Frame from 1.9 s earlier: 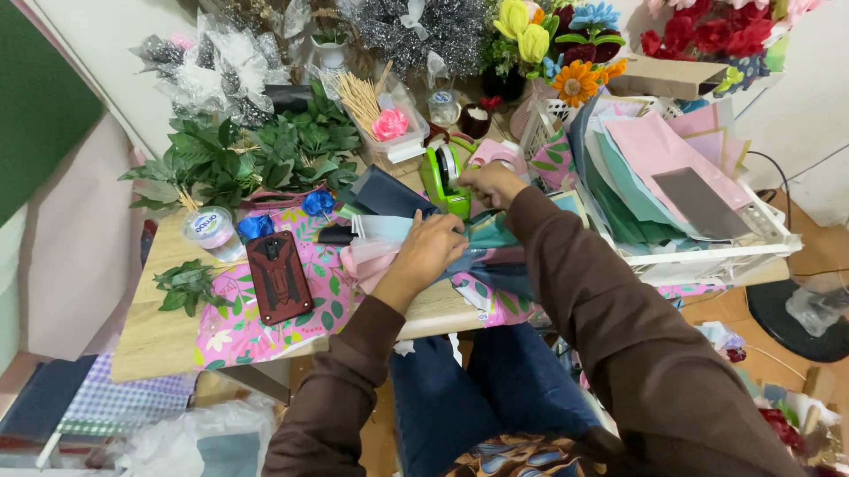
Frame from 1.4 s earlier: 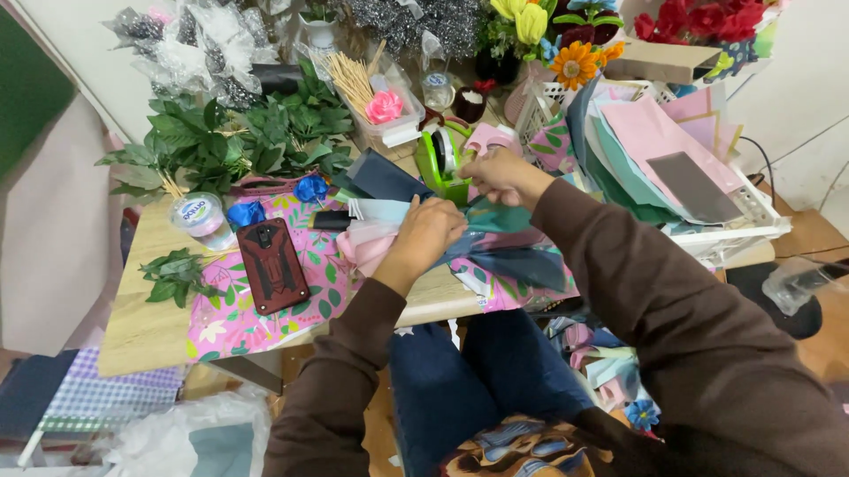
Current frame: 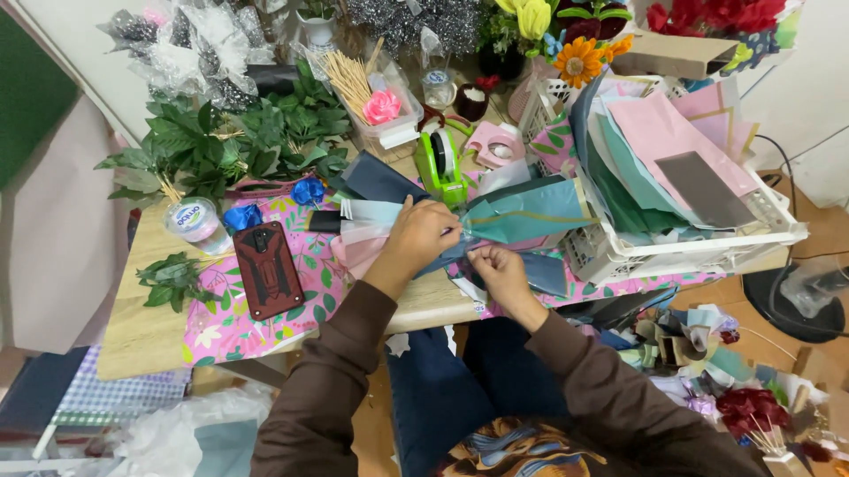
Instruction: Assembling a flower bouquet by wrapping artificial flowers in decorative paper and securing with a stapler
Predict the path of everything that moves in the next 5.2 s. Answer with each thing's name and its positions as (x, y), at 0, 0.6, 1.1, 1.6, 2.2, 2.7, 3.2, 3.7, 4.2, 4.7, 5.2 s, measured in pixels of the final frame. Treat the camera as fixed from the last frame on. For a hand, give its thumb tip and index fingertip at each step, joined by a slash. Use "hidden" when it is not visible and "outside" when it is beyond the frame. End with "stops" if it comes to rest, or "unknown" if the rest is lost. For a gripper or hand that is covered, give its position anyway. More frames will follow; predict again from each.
left hand: (463, 233)/(457, 229) (467, 246)/(453, 235) (465, 250)/(451, 235) (463, 246)/(450, 234) (463, 244)/(449, 232) (466, 245)/(450, 234) (465, 246)/(450, 236) (466, 247)/(452, 233) stops
right hand: (466, 255)/(466, 259) (471, 180)/(483, 177) (449, 188)/(462, 189) (446, 190)/(459, 187) (448, 190)/(456, 188) (448, 191)/(458, 187) (445, 193)/(456, 187) (449, 176)/(451, 178) (442, 173)/(444, 174) (441, 185)/(441, 186) (447, 205)/(450, 205)

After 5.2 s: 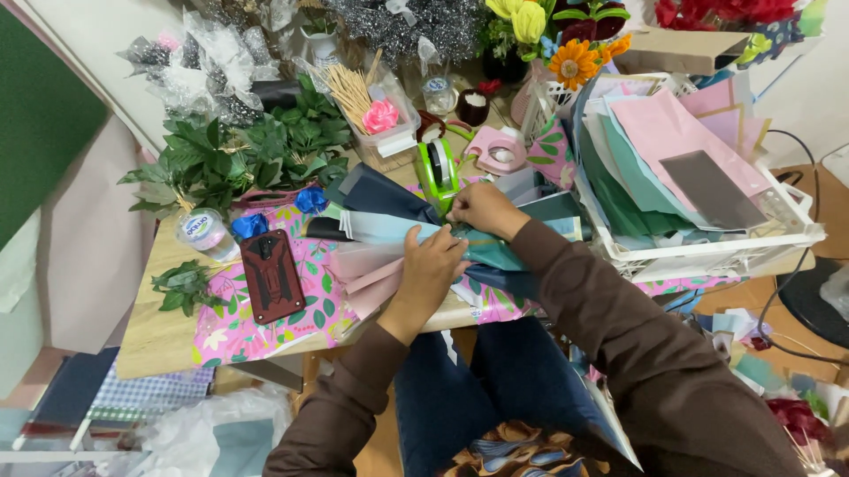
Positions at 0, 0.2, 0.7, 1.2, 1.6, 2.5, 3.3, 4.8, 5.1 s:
paper-wrapped flower bouquet: (444, 244) (445, 243) (443, 240) (446, 238) (445, 236) (409, 199) (437, 204) (409, 240) (428, 248)
left hand: (467, 264)/(466, 243) (468, 264)/(467, 243) (458, 260)/(464, 217) (460, 253)/(451, 217) (459, 264)/(451, 219) (475, 241)/(482, 230) (447, 231)/(419, 201) (409, 249)/(417, 237) (445, 266)/(436, 257)
right hand: (450, 216)/(454, 215) (455, 227)/(456, 224) (470, 193)/(467, 187) (473, 277)/(457, 262) (472, 291)/(455, 276) (470, 307)/(499, 194) (527, 222)/(514, 167) (539, 267)/(545, 234) (535, 278)/(552, 237)

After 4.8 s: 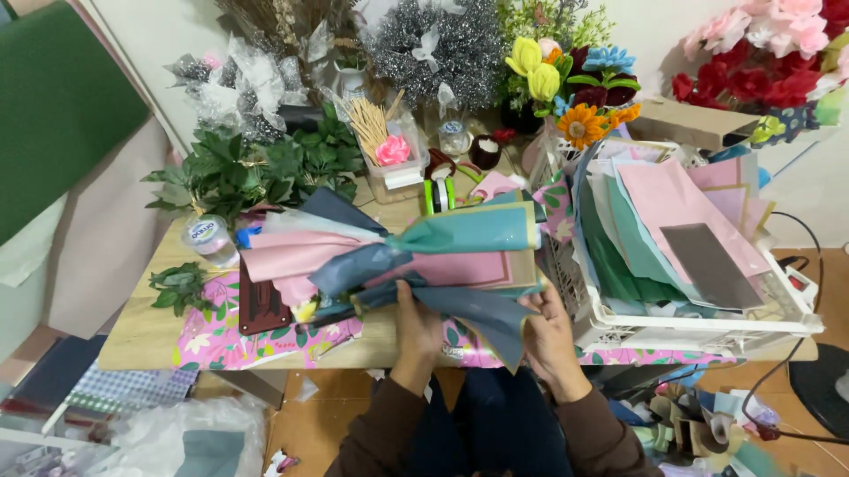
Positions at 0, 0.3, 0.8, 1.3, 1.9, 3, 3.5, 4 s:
paper-wrapped flower bouquet: (405, 265) (423, 276) (427, 275) (429, 266) stops
small dark grey paper sheet: (711, 266) (711, 266) (711, 266) (711, 266) (693, 237) (619, 298) (477, 350) (487, 354)
left hand: (403, 273)/(414, 264) (435, 295)/(429, 285) (449, 311)/(443, 310) (457, 319)/(456, 300) (446, 357)/(456, 326) (507, 342)/(508, 305) (468, 346)/(466, 344) (468, 357)/(473, 370)
right hand: (527, 309)/(537, 278) (523, 319)/(546, 282) (569, 347)/(555, 318) (478, 332)/(472, 320) (697, 235)/(701, 225) (638, 264)/(642, 253) (483, 349)/(478, 349) (485, 367)/(469, 328)

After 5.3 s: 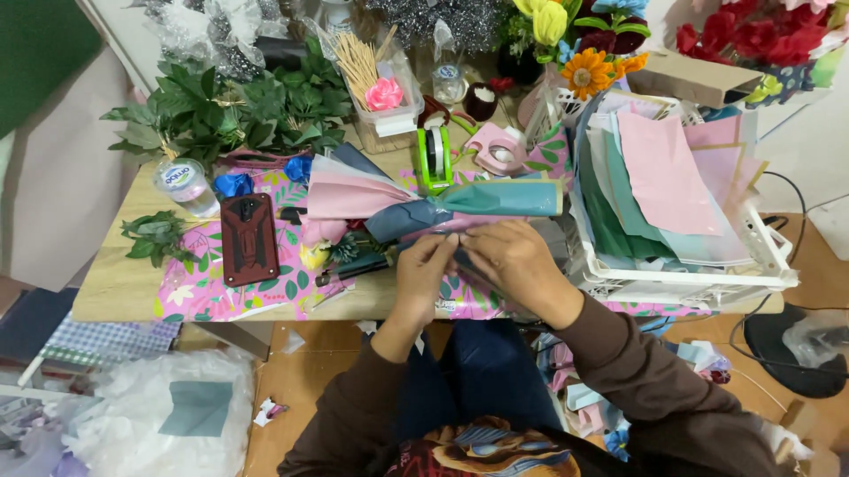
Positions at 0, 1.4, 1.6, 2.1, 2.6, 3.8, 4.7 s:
small dark grey paper sheet: (475, 262) (472, 214) (468, 212) (474, 211) (513, 209) (468, 216) (469, 215)
left hand: (454, 238)/(460, 245) (435, 205)/(435, 205) (435, 203)/(436, 203) (439, 205)/(440, 204) (441, 203)/(442, 203) (443, 221)/(437, 205) (447, 237)/(437, 208)
right hand: (463, 249)/(461, 246) (439, 170)/(453, 172) (440, 175)/(458, 170) (437, 156)/(449, 161) (448, 201)/(456, 213) (455, 161)/(460, 165) (454, 190)/(466, 186)

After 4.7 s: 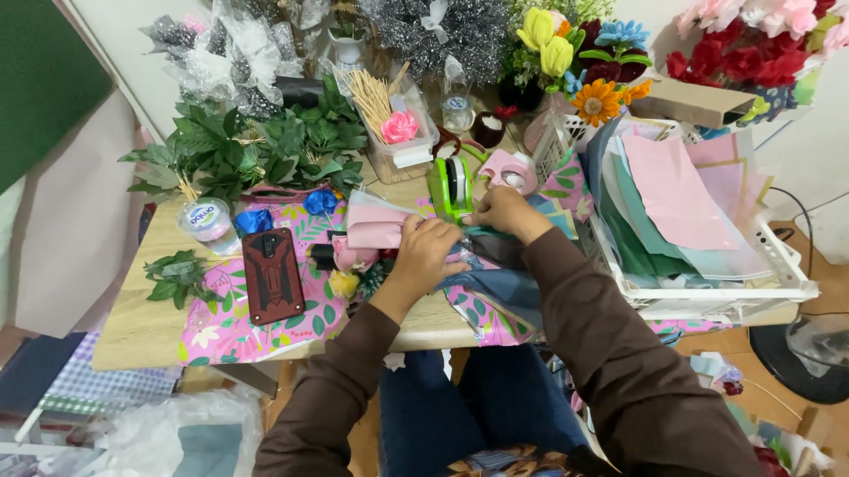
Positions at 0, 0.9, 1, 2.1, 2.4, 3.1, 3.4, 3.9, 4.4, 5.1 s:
small dark grey paper sheet: (496, 246) (484, 251) (483, 250) (487, 246) (486, 242) (495, 250) (505, 261) (503, 265) (487, 258) (485, 253)
left hand: (470, 268)/(459, 240) (464, 267)/(457, 241) (464, 268)/(458, 242) (465, 267)/(458, 241) (464, 268)/(459, 241) (465, 273)/(470, 236) (467, 276)/(483, 238) (467, 275)/(483, 244) (458, 280)/(464, 236) (452, 268)/(460, 227)
right hand: (469, 219)/(479, 215) (454, 220)/(472, 218) (459, 220)/(474, 218) (459, 221)/(471, 213) (458, 222)/(473, 215) (460, 222)/(466, 219) (464, 222)/(468, 217) (462, 215)/(462, 212) (459, 226)/(465, 224) (484, 232)/(483, 217)

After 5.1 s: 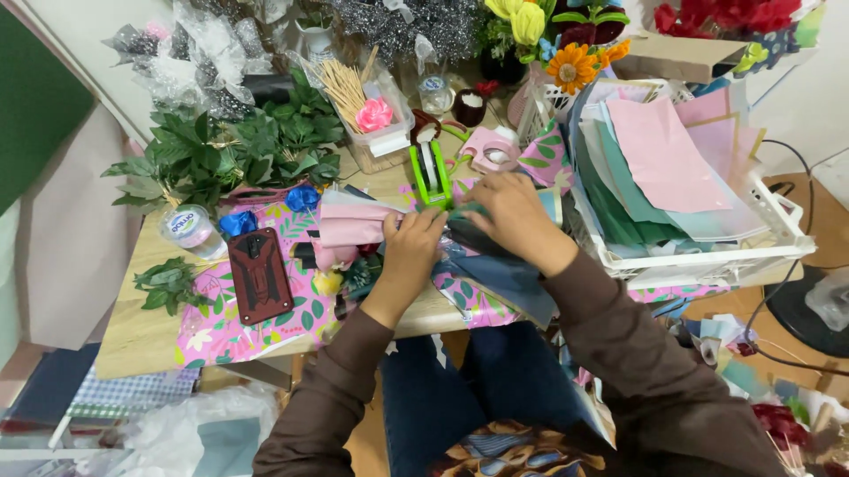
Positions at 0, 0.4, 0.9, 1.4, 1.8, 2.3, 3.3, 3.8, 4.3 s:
paper-wrapped flower bouquet: (427, 246) (436, 244) (437, 238) (435, 241) (435, 241) (435, 241) (440, 251) (455, 258) (495, 298)
small dark grey paper sheet: (478, 237) (496, 238) (478, 236) (492, 242) (492, 242) (492, 242) (499, 315) (503, 365) (531, 430)
bunch of pink, white and teal paper sheets: (666, 162) (666, 162) (666, 162) (683, 160) (734, 131) (695, 156) (683, 186) stops
left hand: (441, 256)/(445, 214) (440, 258)/(437, 220) (447, 262)/(450, 238) (437, 334)/(444, 332) (457, 331)/(464, 330) (465, 325)/(467, 317) (469, 285)/(445, 273) (471, 324)/(408, 280) (490, 368)/(453, 313)
right hand: (468, 218)/(466, 202) (533, 247)/(532, 223) (512, 280)/(503, 264) (665, 197)/(656, 191) outside (750, 187)/(736, 176) (462, 256)/(452, 219) (496, 316)/(502, 264) (533, 363)/(537, 313)

